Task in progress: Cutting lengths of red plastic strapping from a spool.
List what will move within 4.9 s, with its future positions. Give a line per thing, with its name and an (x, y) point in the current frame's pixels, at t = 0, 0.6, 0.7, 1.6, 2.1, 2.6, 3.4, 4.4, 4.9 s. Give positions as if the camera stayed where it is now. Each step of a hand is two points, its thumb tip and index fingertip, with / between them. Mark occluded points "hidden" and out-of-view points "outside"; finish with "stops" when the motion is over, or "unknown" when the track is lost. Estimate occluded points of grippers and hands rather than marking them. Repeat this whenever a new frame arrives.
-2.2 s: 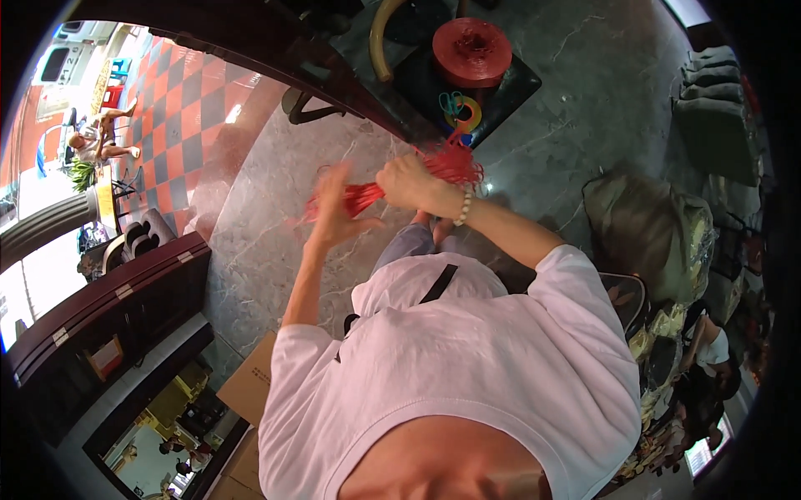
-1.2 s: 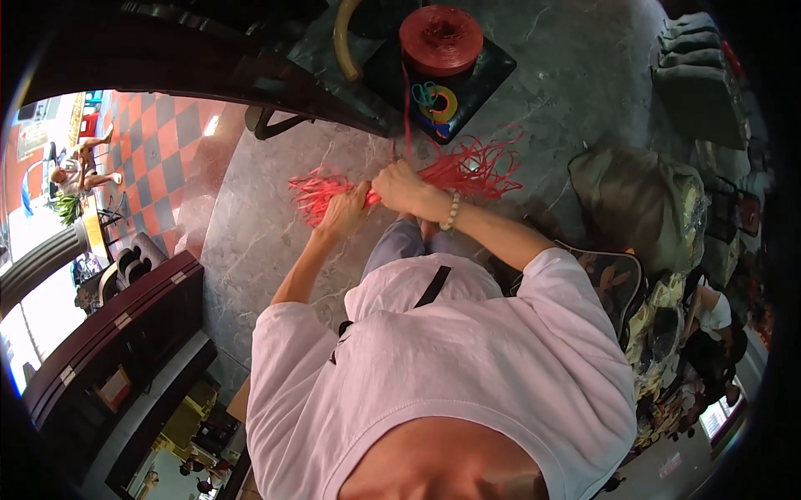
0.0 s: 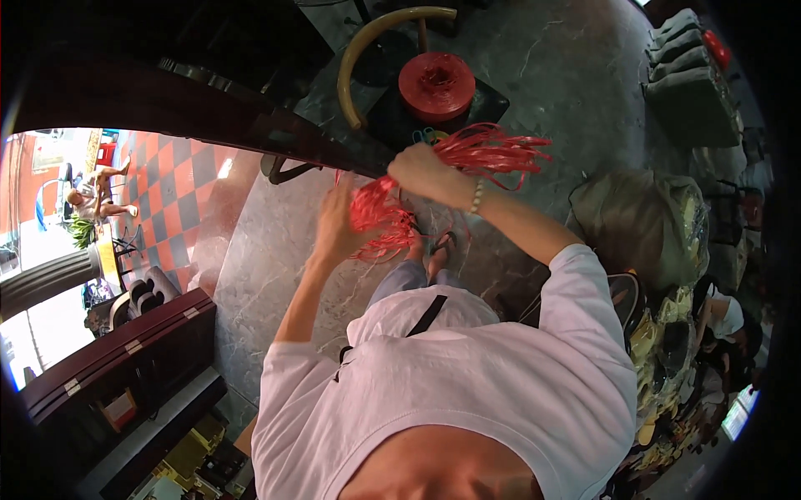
bundle of red plastic strapping: (379, 192) (386, 182) (382, 165) (415, 149) (310, 212) (305, 290) (287, 212) (372, 204) (320, 204)
left hand: (374, 231)/(346, 182) (352, 205)/(353, 188) (358, 192)/(356, 177) (405, 179)/(405, 194) (327, 247)/(340, 257) (203, 313)/(223, 314) (159, 385)/(170, 393) (368, 214)/(364, 185) (245, 263)/(241, 244)
right hand: (400, 178)/(405, 173) (470, 172)/(474, 169) (465, 144)/(459, 147) (512, 31)/(496, 41) (381, 173)/(364, 175) (395, 268)/(400, 260) (416, 107)/(416, 94) (380, 196)/(380, 186) (430, 150)/(431, 139)

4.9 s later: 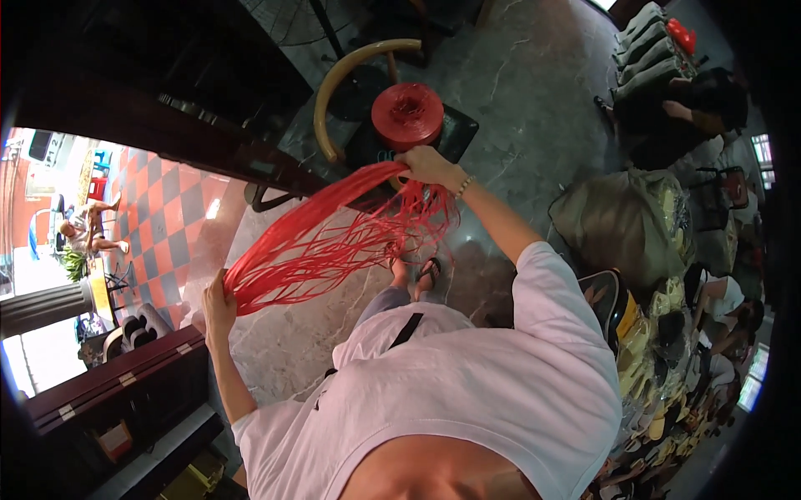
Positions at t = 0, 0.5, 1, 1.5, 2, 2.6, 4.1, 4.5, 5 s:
bundle of red plastic strapping: (300, 231) (354, 228) (351, 230) (368, 218) (371, 191) (351, 141) (269, 300) (332, 296) (378, 282)
left hand: (232, 288)/(229, 269) (360, 233)/(344, 195) (315, 264)/(319, 253) (370, 225)/(343, 178) (352, 204)/(355, 196) (362, 149)/(372, 145) (138, 416)/(140, 420) (313, 268)/(324, 285) (402, 237)/(398, 244)
right hand: (400, 175)/(400, 165) (357, 216)/(361, 211) (397, 188)/(394, 178) (373, 198)/(376, 195) (433, 148)/(431, 138) (385, 59)/(385, 77) (388, 218)/(387, 211) (348, 290)/(353, 281) (339, 342)/(341, 338)

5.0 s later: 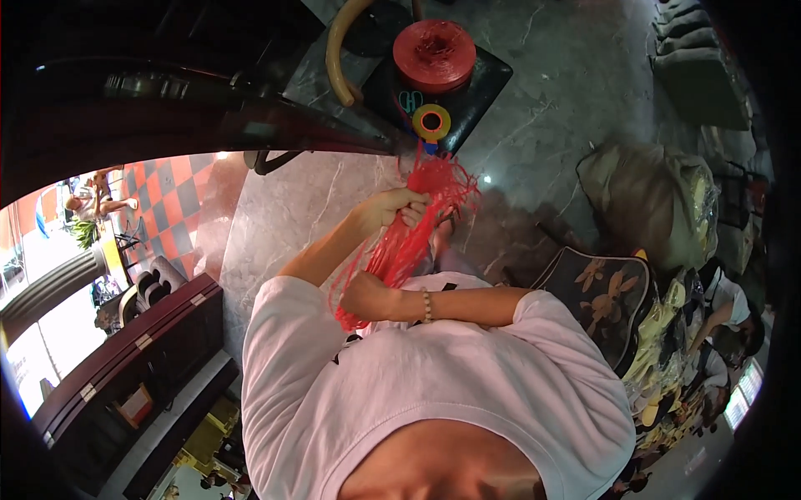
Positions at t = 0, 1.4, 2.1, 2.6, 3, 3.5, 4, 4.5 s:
bundle of red plastic strapping: (400, 245) (345, 186) (377, 218) (381, 207) (377, 190) (405, 167) (446, 127) (369, 141)
left hand: (428, 195)/(424, 203) (277, 245)/(287, 260) (352, 242)/(331, 187) (346, 227)/(352, 216) (355, 197)/(357, 195) (402, 103)/(396, 85) (460, 126)/(467, 133) (367, 176)/(372, 189)
right hand: (357, 309)/(359, 303) (454, 108)/(443, 90) (395, 211)/(391, 201) (445, 176)/(443, 168) (436, 164)/(432, 152) (437, 98)/(429, 76) (514, 58)/(512, 44) (490, 39)/(475, 21)

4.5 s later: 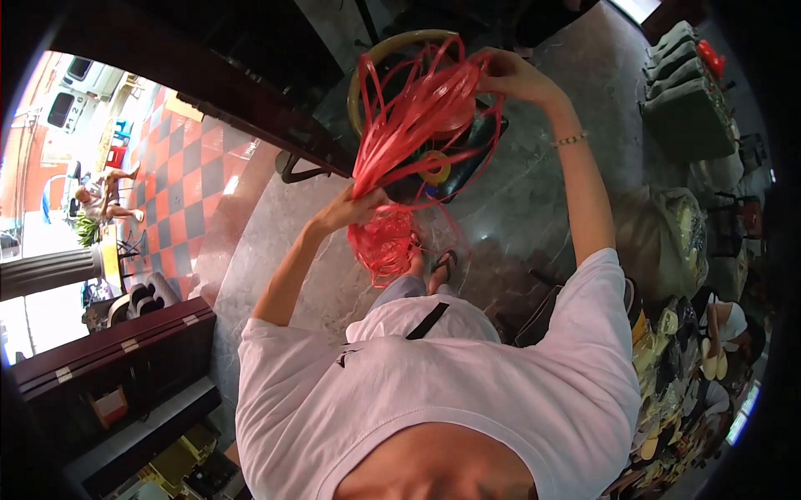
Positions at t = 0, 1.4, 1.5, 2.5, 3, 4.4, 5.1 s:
bundle of red plastic strapping: (382, 162) (306, 275) (318, 272) (361, 258) (358, 229) (450, 193) (435, 212)
left hand: (377, 194)/(379, 208) (216, 320)/(202, 338) (233, 306)/(220, 322) (413, 219)/(409, 225) (328, 255)/(318, 267) (388, 208)/(404, 181) (491, 194)/(500, 201)
right hand: (482, 83)/(471, 69) (427, 214)/(431, 209) (422, 221)/(425, 215) (385, 264)/(379, 233) (425, 186)/(416, 178) (529, 161)/(544, 151) (485, 203)/(491, 190)

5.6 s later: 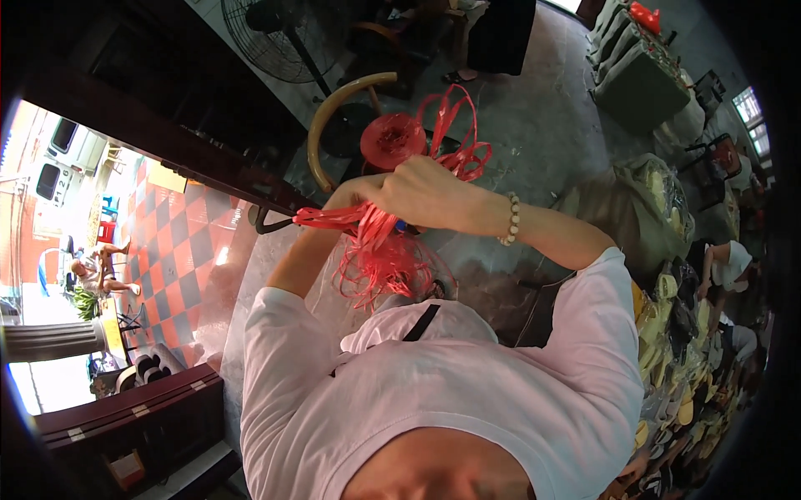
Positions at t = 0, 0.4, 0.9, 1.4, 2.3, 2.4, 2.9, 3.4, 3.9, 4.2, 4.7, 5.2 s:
bundle of red plastic strapping: (379, 227) (374, 232) (371, 232) (380, 217) (362, 258) (361, 262) (380, 283) (392, 284) (395, 294) (382, 298) (397, 294) (405, 300)
left hand: (384, 188)/(413, 198) (378, 211)/(402, 218) (394, 210)/(416, 214) (395, 223)/(395, 231) (392, 243)/(387, 237) (395, 253)/(389, 243) (373, 307)/(365, 265) (387, 249)/(402, 257) (402, 256)/(419, 265) (360, 251)/(360, 251) (417, 318)/(418, 317) (425, 353)/(426, 346)
right hand: (394, 200)/(386, 187) (401, 209)/(396, 181) (410, 229)/(430, 216) (435, 158)/(432, 155) (418, 256)/(421, 209) (395, 261)/(400, 226) (394, 297)/(403, 292) (415, 324)/(422, 325) (405, 355)/(413, 354) (449, 370)/(456, 362) (385, 272)/(382, 284) (422, 277)/(416, 282)

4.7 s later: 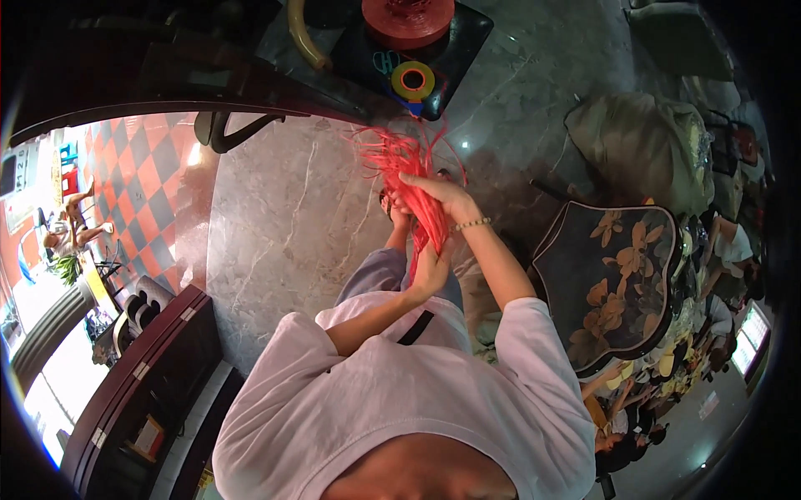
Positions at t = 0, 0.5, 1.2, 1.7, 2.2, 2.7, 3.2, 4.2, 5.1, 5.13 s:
bundle of red plastic strapping: (423, 206) (438, 219) (417, 201) (433, 71) (405, 202) (399, 210) (394, 166) (372, 156) stops
left hand: (449, 239)/(447, 235) (462, 288)/(460, 276) (393, 128)/(410, 135) (478, 100)/(480, 144) (376, 293)/(375, 300) (316, 326)/(313, 313) (377, 204)/(369, 182) (358, 180)/(360, 194) (372, 204)/(374, 213) (372, 204)/(374, 213)
right hand: (407, 177)/(401, 191) (465, 191)/(457, 199) (415, 235)/(416, 236) (500, 233)/(417, 175) (476, 79)/(465, 75) (481, 77)/(476, 81) (394, 163)/(390, 174) (416, 115)/(411, 111) (380, 70)/(374, 70) (381, 70)/(375, 70)

